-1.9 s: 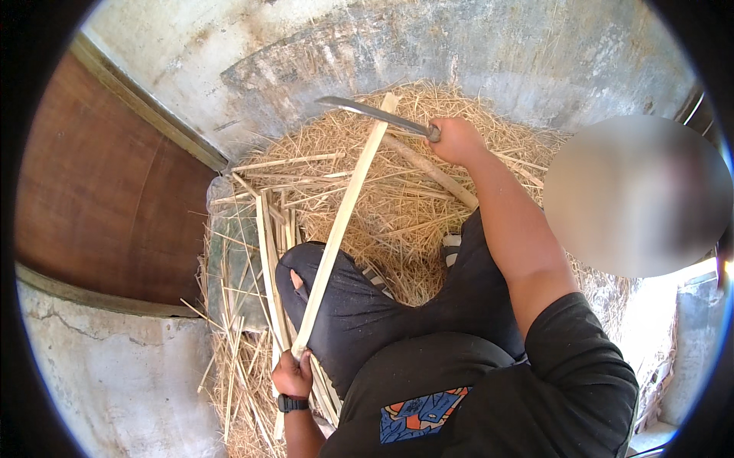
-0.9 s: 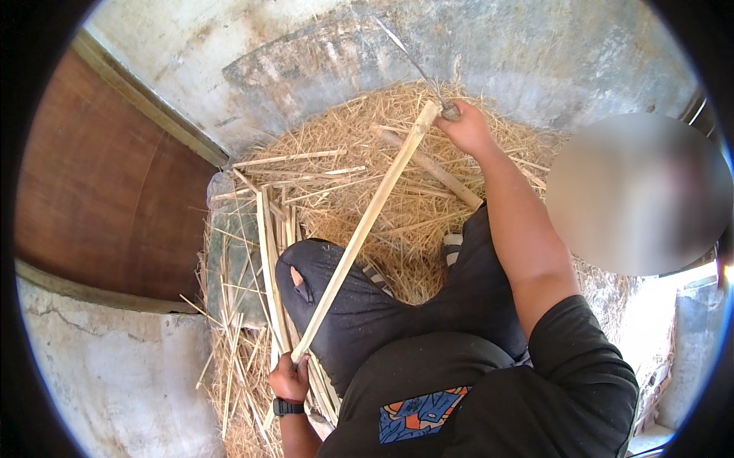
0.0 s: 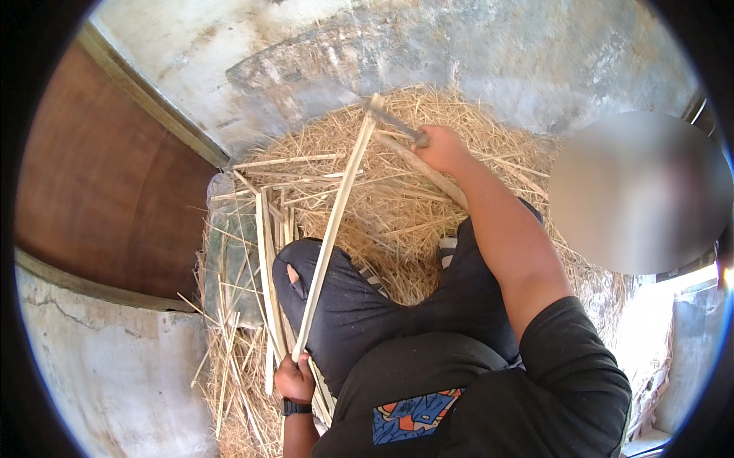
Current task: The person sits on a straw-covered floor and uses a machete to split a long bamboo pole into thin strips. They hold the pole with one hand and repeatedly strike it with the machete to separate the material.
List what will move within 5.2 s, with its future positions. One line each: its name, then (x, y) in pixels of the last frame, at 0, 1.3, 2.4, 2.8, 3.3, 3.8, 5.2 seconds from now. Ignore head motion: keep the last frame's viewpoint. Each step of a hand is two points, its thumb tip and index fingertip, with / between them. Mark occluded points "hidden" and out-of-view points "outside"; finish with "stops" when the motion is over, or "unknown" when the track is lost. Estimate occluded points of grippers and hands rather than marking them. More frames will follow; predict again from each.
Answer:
machete: (390, 119) (447, 81) (464, 78) (479, 79) (484, 81) (477, 79) (519, 72)
long pale bamboo strip: (333, 227) (352, 226) (361, 227) (366, 226) (367, 228) (363, 228) (317, 228)
right hand: (416, 152)/(415, 146) (425, 108)/(432, 114) (435, 107)/(447, 107) (444, 106)/(453, 105) (447, 104)/(455, 104) (446, 99)/(453, 100) (490, 97)/(497, 99)

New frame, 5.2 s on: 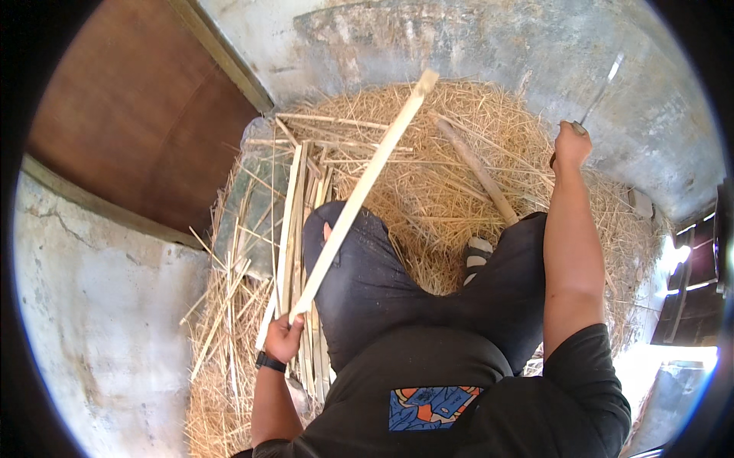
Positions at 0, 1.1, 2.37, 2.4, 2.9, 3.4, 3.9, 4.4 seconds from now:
machete: (593, 104) (511, 75) (418, 138) (417, 143) (443, 113) (487, 104) (490, 71) (439, 116)
long pale bamboo strip: (360, 192) (370, 177) (377, 199) (379, 199) (375, 200) (389, 208) (375, 191) (379, 195)
left hand: (304, 315)/(303, 324) (315, 307)/(313, 312) (325, 320)/(324, 325) (325, 319)/(324, 326) (322, 324)/(317, 332) (319, 324)/(312, 330) (324, 321)/(319, 326) (325, 321)/(311, 319)
right hand: (561, 117)/(565, 122) (509, 118)/(521, 117) (462, 166)/(470, 157) (460, 170)/(468, 160) (476, 157)/(476, 147) (499, 144)/(509, 139) (484, 125)/(494, 116) (470, 158)/(474, 151)

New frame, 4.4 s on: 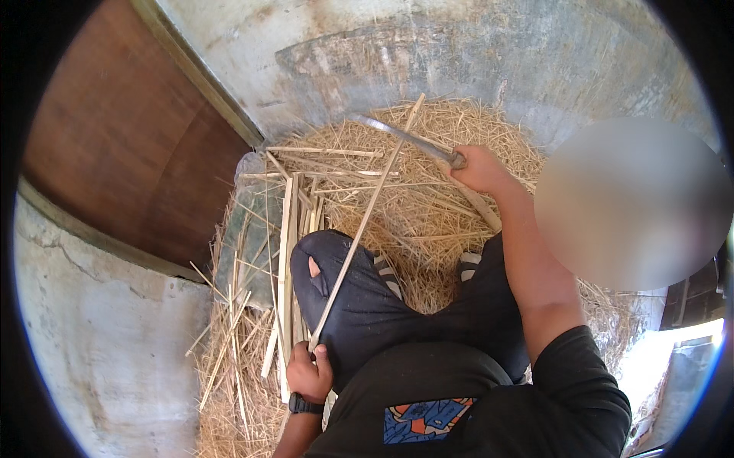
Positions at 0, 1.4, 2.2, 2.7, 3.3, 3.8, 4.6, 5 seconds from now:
machete: (413, 140) (396, 164) (397, 168) (427, 139) (426, 130) (415, 141) (422, 131) (434, 128)
left hand: (322, 346)/(310, 345) (316, 339)/(300, 334) (311, 336)/(305, 346) (311, 334)/(302, 342) (311, 335)/(302, 339) (314, 334)/(305, 338) stops
right hand: (447, 177)/(451, 169) (440, 184)/(443, 174) (451, 182)/(455, 172) (461, 172)/(466, 162) (460, 170)/(465, 162) (460, 171)/(464, 163) (462, 168)/(468, 158) (463, 162)/(470, 156)

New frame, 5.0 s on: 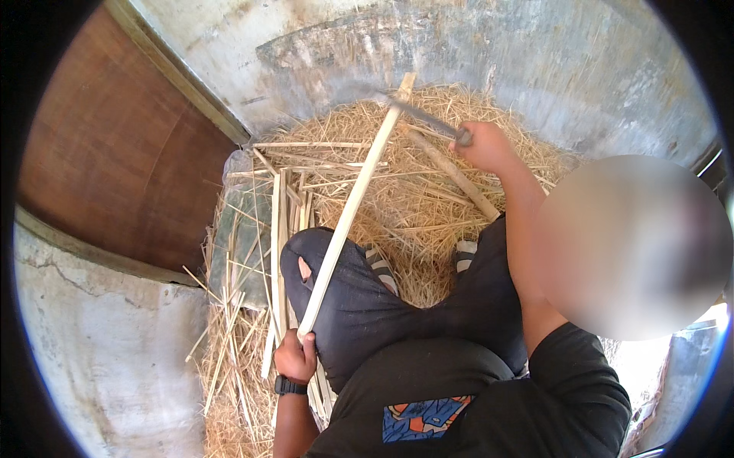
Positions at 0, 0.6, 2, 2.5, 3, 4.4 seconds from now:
machete: (422, 116) (449, 91) (385, 133) (371, 143) (396, 108) (460, 102)
long pale bamboo strip: (350, 210) (358, 212) (351, 208) (343, 210) (348, 224) (354, 232)
right hand: (454, 150)/(461, 144) (469, 135)/(472, 133) (432, 162)/(441, 149) (427, 168)/(430, 148) (445, 132)/(447, 105) (480, 148)/(486, 141)

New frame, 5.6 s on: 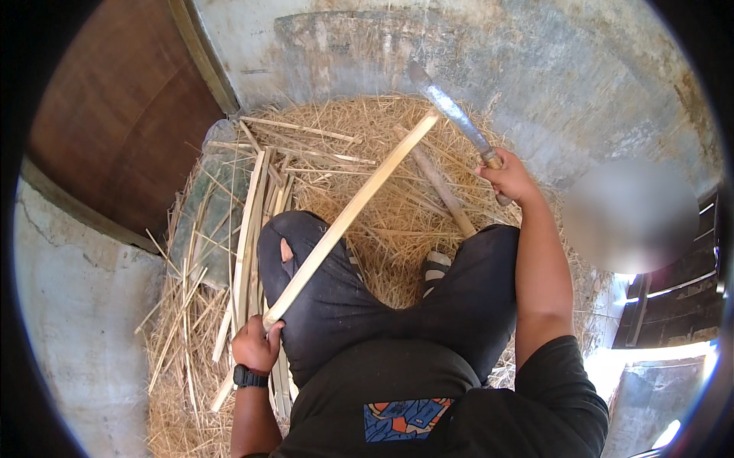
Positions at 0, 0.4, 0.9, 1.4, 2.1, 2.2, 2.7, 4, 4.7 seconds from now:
machete: (463, 124) (461, 127) (470, 122) (452, 117) (446, 122) (447, 124) (437, 123) (448, 121) (430, 131)
right hand: (477, 170)/(486, 164) (476, 173)/(480, 160) (480, 168)/(484, 158) (480, 162)/(485, 150) (476, 162)/(486, 149) (476, 164)/(484, 151) (473, 164)/(479, 153) (482, 164)/(484, 150) (475, 169)/(474, 153)

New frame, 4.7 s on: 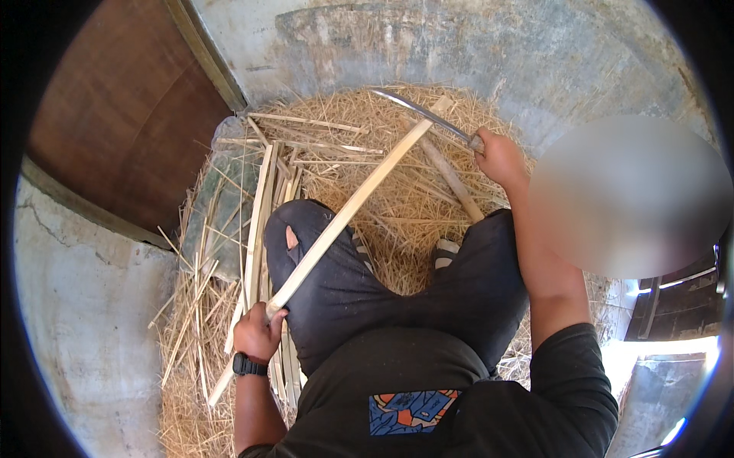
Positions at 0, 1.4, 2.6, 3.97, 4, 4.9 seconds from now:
machete: (434, 118) (443, 115) (429, 119) (428, 126) (424, 129) (437, 123)

